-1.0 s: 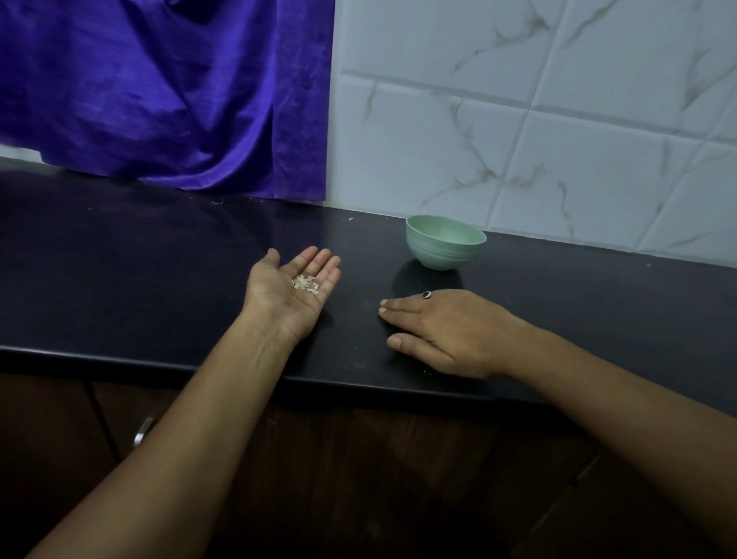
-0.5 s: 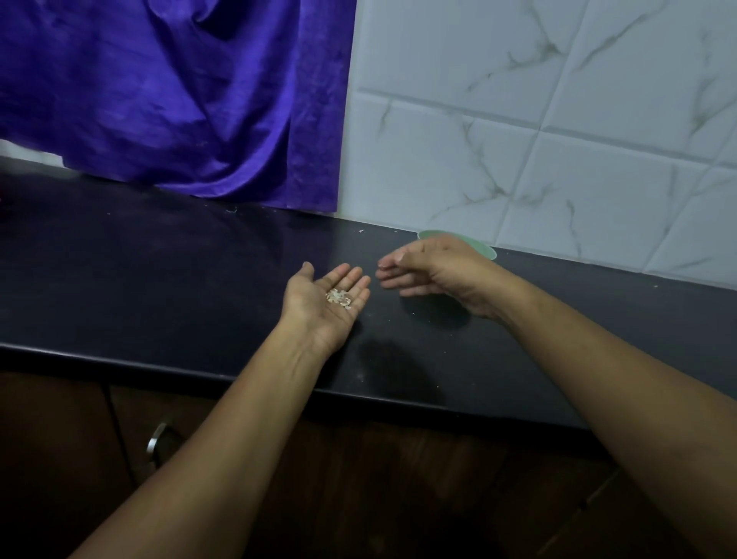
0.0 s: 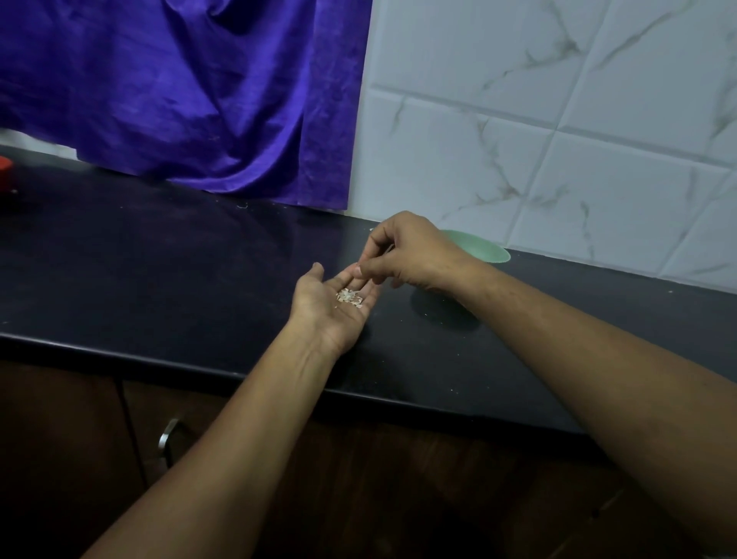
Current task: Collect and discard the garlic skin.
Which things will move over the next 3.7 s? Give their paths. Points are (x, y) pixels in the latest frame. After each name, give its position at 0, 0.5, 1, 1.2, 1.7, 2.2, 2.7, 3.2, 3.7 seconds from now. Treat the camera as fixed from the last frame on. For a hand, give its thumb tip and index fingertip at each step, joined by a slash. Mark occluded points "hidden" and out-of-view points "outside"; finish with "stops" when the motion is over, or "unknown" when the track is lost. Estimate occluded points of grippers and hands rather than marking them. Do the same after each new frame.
garlic skin pieces: (349, 297) (352, 298) (433, 312) (514, 340) outside outside hidden hidden hidden
left hand: (322, 263)/(367, 266) (326, 264)/(373, 269) (406, 273)/(457, 281) (489, 301)/(541, 311) outside outside outside outside outside
right hand: (361, 272)/(363, 273) (368, 273)/(353, 271) (443, 276)/(443, 285) (588, 281)/(565, 265) outside outside outside outside outside

